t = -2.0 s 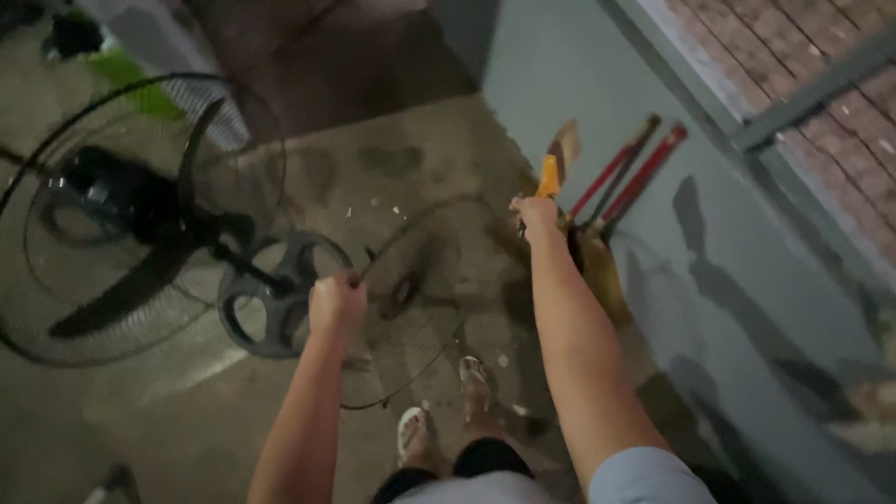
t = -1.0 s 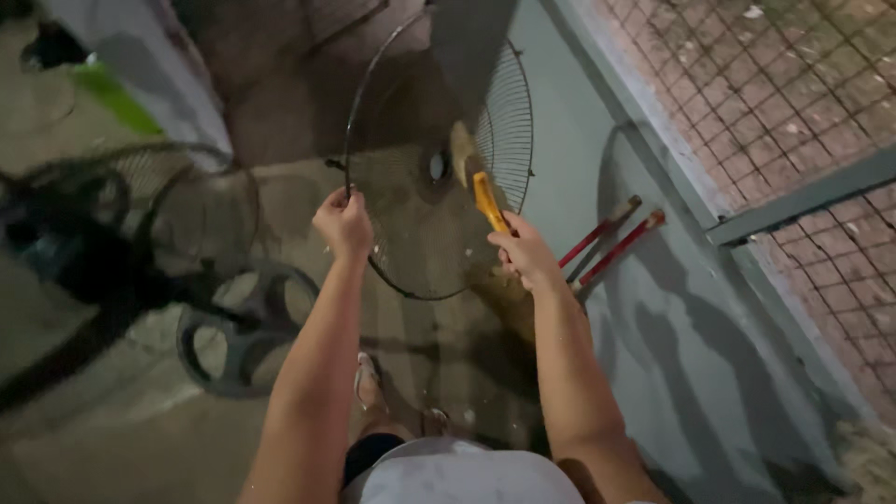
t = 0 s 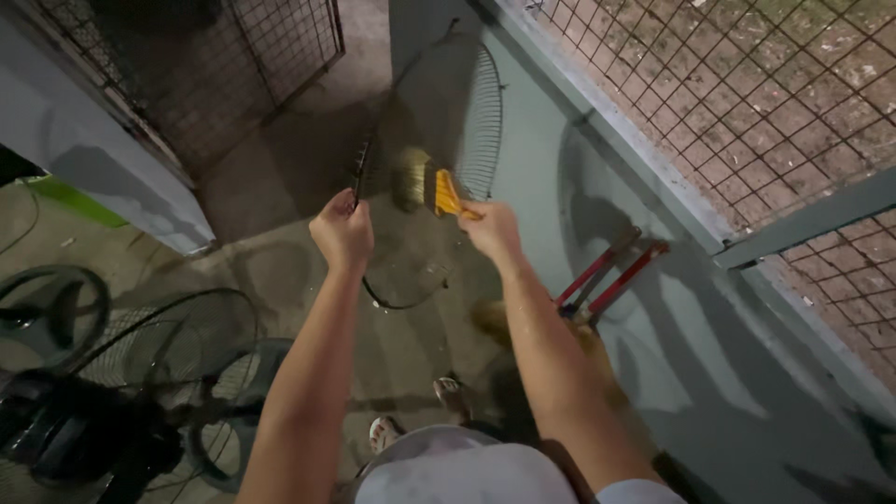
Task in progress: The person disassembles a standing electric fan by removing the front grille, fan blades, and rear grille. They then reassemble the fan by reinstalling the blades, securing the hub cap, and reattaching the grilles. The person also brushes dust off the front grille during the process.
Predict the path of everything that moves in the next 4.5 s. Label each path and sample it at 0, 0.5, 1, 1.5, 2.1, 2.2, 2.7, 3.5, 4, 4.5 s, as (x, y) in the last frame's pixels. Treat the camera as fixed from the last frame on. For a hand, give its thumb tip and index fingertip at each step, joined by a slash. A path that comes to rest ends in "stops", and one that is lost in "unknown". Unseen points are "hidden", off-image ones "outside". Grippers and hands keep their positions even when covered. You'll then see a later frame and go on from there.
round black wire fan grille: (427, 171) (430, 177) (439, 178) (435, 168) (439, 180) (440, 179) (443, 182) stops
yellow-handled paintbrush: (441, 192) (427, 215) (423, 210) (468, 190) (420, 244) (455, 192) (489, 171) (505, 160) (506, 136) (441, 190)
right hand: (461, 221)/(462, 204) (460, 243)/(459, 235) (450, 242)/(449, 227) (479, 230)/(477, 236) (464, 249)/(460, 246) (478, 223)/(473, 223) (493, 215)/(488, 214) (506, 194)/(499, 190) (513, 179)/(506, 181) (476, 213)/(469, 205)

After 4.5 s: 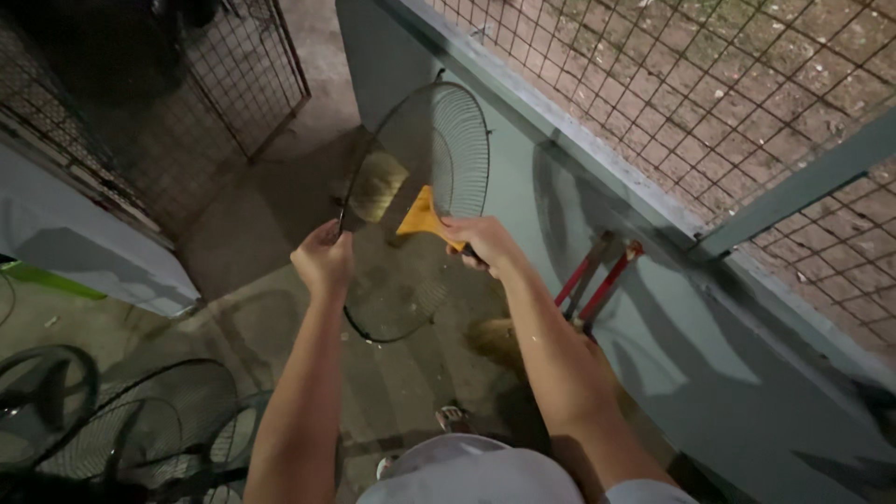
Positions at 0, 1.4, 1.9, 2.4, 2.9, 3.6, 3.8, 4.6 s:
yellow-handled paintbrush: (414, 213) (455, 167) (415, 202) (430, 195) (441, 204) (468, 175) (434, 199) (455, 180)
right hand: (451, 230)/(444, 223) (479, 192)/(470, 192) (459, 223)/(451, 222) (477, 215)/(466, 215) (470, 218)/(461, 220) (481, 202)/(478, 202) (467, 217)/(467, 224) (471, 205)/(473, 220)

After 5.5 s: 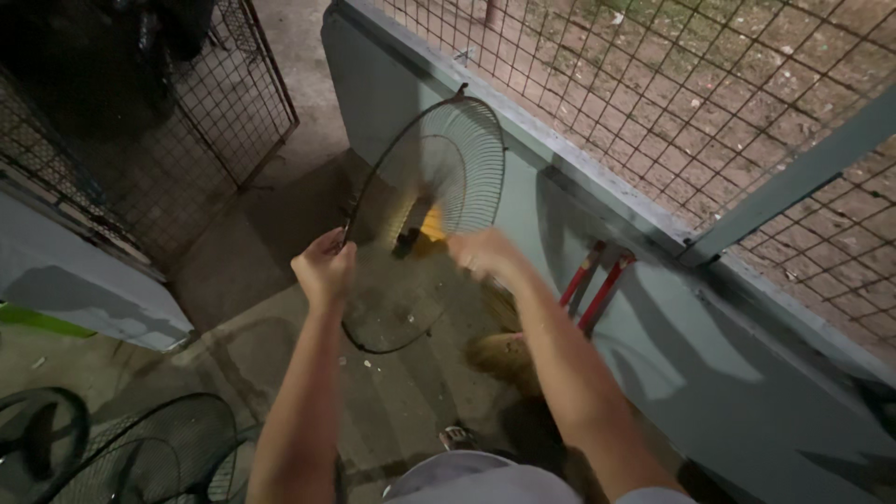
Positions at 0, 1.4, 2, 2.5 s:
round black wire fan grille: (420, 227) (419, 182) (428, 173) (448, 186)
yellow-handled paintbrush: (428, 220) (432, 284) (421, 258) (408, 291)
left hand: (346, 241)/(335, 228) (329, 219)/(324, 212) (329, 214)/(326, 208) (340, 219)/(337, 208)
right hand: (457, 242)/(452, 242) (454, 296)/(462, 297) (459, 291)/(454, 280) (464, 306)/(452, 289)

